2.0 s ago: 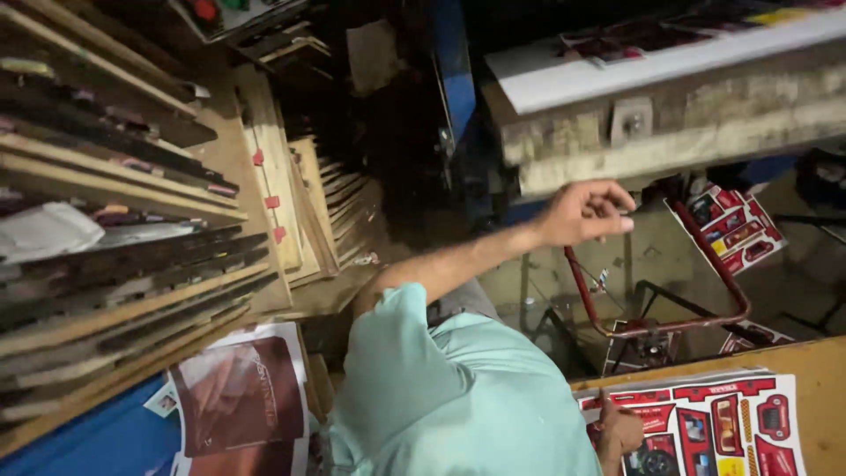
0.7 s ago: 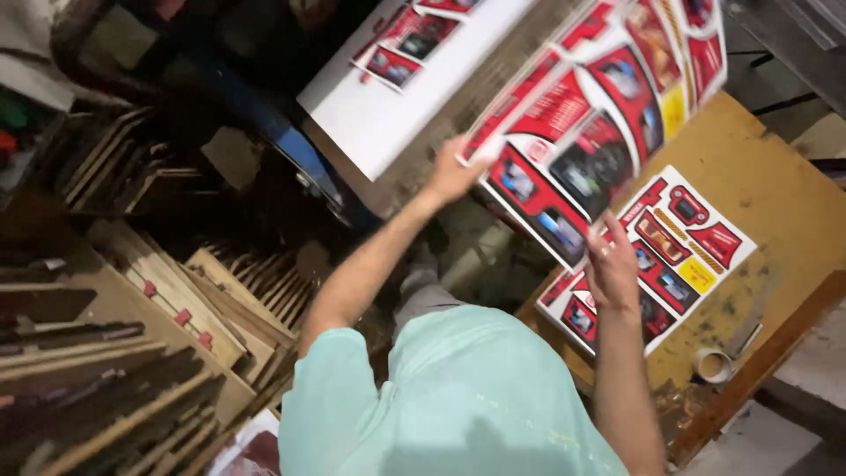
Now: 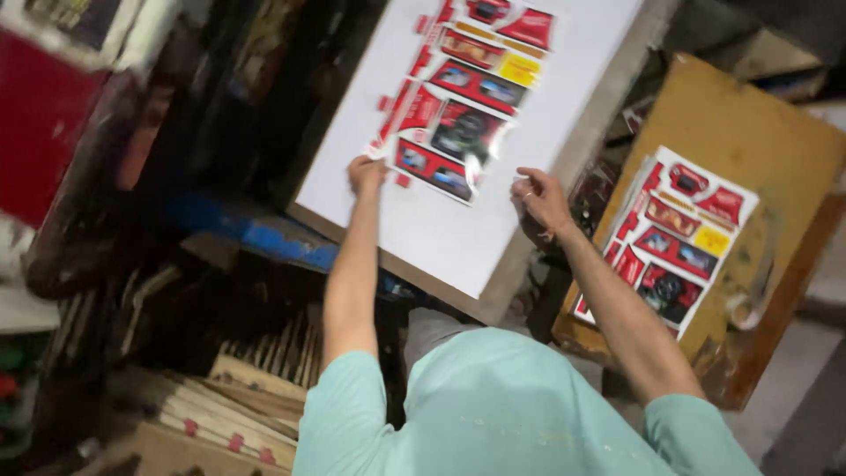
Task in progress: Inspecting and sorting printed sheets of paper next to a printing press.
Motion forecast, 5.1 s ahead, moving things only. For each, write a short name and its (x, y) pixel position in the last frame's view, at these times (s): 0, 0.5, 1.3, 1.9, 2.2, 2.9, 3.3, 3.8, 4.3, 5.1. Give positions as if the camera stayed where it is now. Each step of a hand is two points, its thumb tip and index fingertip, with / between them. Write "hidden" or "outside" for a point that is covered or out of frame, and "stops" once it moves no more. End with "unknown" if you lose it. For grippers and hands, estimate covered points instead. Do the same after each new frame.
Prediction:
red printed sticker sheet: (465, 99) hidden hidden (405, 65) (405, 65) hidden hidden hidden hidden hidden
red printed sticker sheet: (670, 249) (673, 246) (674, 250) (538, 92) (436, 79) (419, 59) (419, 59) (419, 59) (419, 59) hidden
red printed sticker sheet: hidden hidden (655, 215) (655, 215) (655, 215) (655, 215) (658, 233) (655, 216) (536, 99) (434, 54)
left hand: (383, 157)/(375, 156) (474, 222)/(468, 212) (622, 273)/(610, 257) (432, 171)/(427, 162) (385, 142)/(373, 142) (382, 192)/(373, 180) (568, 290)/(570, 276) (645, 263)/(629, 246) (442, 175)/(438, 170) (352, 135)/(347, 138)
right hand: (519, 190)/(517, 175) (566, 275)/(586, 280) (624, 285)/(623, 277) (542, 194)/(550, 170) (479, 163)/(487, 145) (572, 265)/(591, 273) (583, 272)/(586, 273) (647, 285)/(642, 273) (566, 197)/(569, 171) (551, 178)/(554, 160)

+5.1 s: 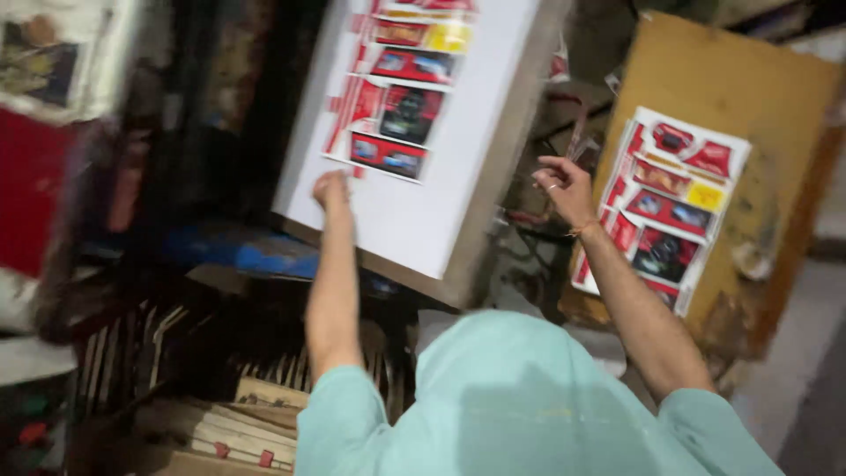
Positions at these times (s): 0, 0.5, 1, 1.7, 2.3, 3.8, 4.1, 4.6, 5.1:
red printed sticker sheet: (665, 212) (665, 212) (673, 201) (522, 115) (432, 97) hidden (373, 99) hidden hidden
red printed sticker sheet: hidden hidden hidden (663, 199) (663, 199) (671, 187) (560, 119) (424, 97) (349, 79)
left hand: (341, 170)/(337, 173) (512, 233)/(506, 224) (618, 252)/(610, 243) (444, 189)/(436, 182) (372, 168)/(366, 169) (645, 232)/(641, 211) (475, 193)/(472, 185) (375, 167)/(365, 171) (361, 195)/(347, 185)
right hand: (538, 179)/(538, 162) (574, 261)/(589, 261) (634, 261)/(638, 252) (566, 199)/(560, 173) (496, 174)/(489, 155) (654, 248)/(640, 228) (595, 192)/(587, 165) (476, 164)/(477, 143) (575, 213)/(584, 210)

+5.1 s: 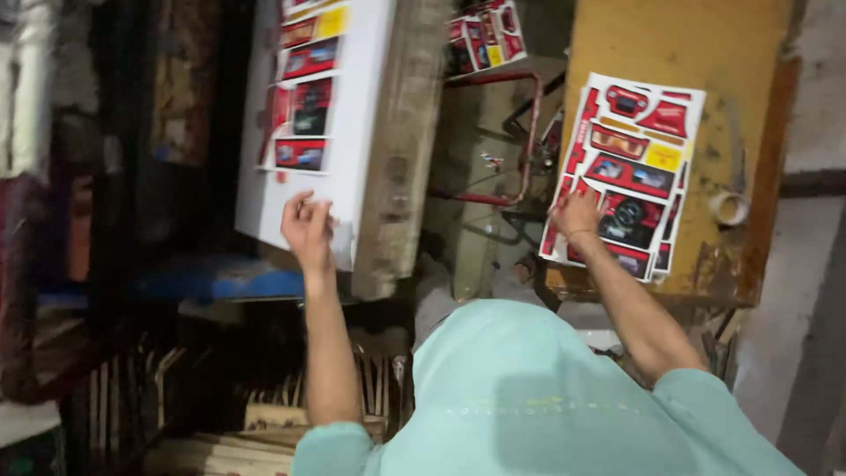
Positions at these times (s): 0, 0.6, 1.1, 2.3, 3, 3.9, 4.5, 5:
red printed sticker sheet: (624, 176) (642, 187) (659, 179) (344, 100) (344, 100) (344, 100) hidden hidden
red printed sticker sheet: hidden hidden (631, 179) (631, 179) (664, 190) (580, 124) (397, 83) (345, 83)
left hand: (324, 204)/(311, 194) (568, 268)/(567, 253) (643, 222)/(637, 204) (318, 168)/(308, 167) (541, 252)/(539, 236) (482, 188)/(475, 176) (365, 156)/(356, 158) (351, 204)/(342, 192)
right hand: (551, 211)/(561, 207) (561, 232)/(569, 228) (640, 239)/(628, 228) (508, 148)/(508, 132) (574, 239)/(579, 240) (584, 198)/(577, 172) (469, 157)/(470, 139) (578, 218)/(598, 219)

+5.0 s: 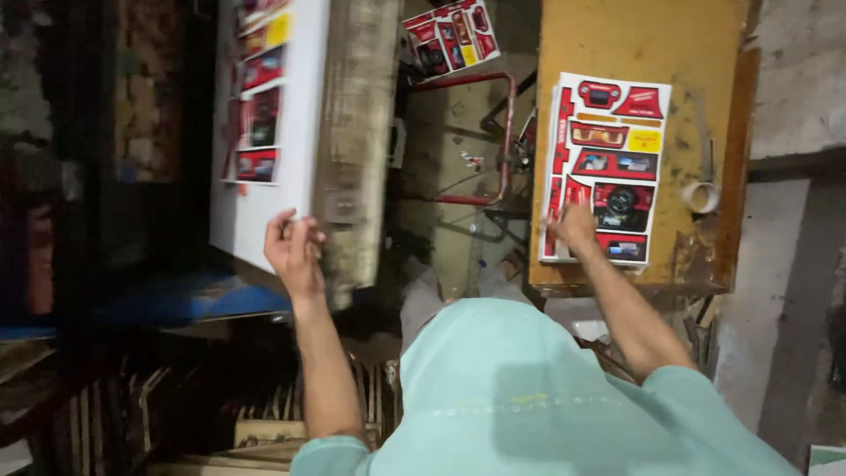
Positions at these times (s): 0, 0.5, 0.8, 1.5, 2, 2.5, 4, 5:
red printed sticker sheet: (608, 169) (620, 176) (612, 176) (411, 111) (317, 101) (231, 120) (231, 120) hidden
red printed sticker sheet: hidden hidden hidden (585, 163) (585, 163) (585, 163) (383, 89) (257, 79)
left hand: (301, 223)/(292, 211) (541, 260)/(540, 247) (570, 236)/(561, 227) (362, 181)/(356, 174) (316, 172)/(307, 178) (297, 225)/(282, 213) (343, 183)/(338, 178) (313, 221)/(300, 210)
right hand: (542, 217)/(561, 216) (548, 236)/(554, 235) (597, 236)/(600, 227) (483, 171)/(481, 147) (425, 161)/(420, 141) (523, 217)/(543, 220) (458, 169)/(460, 146) (527, 225)/(550, 224)

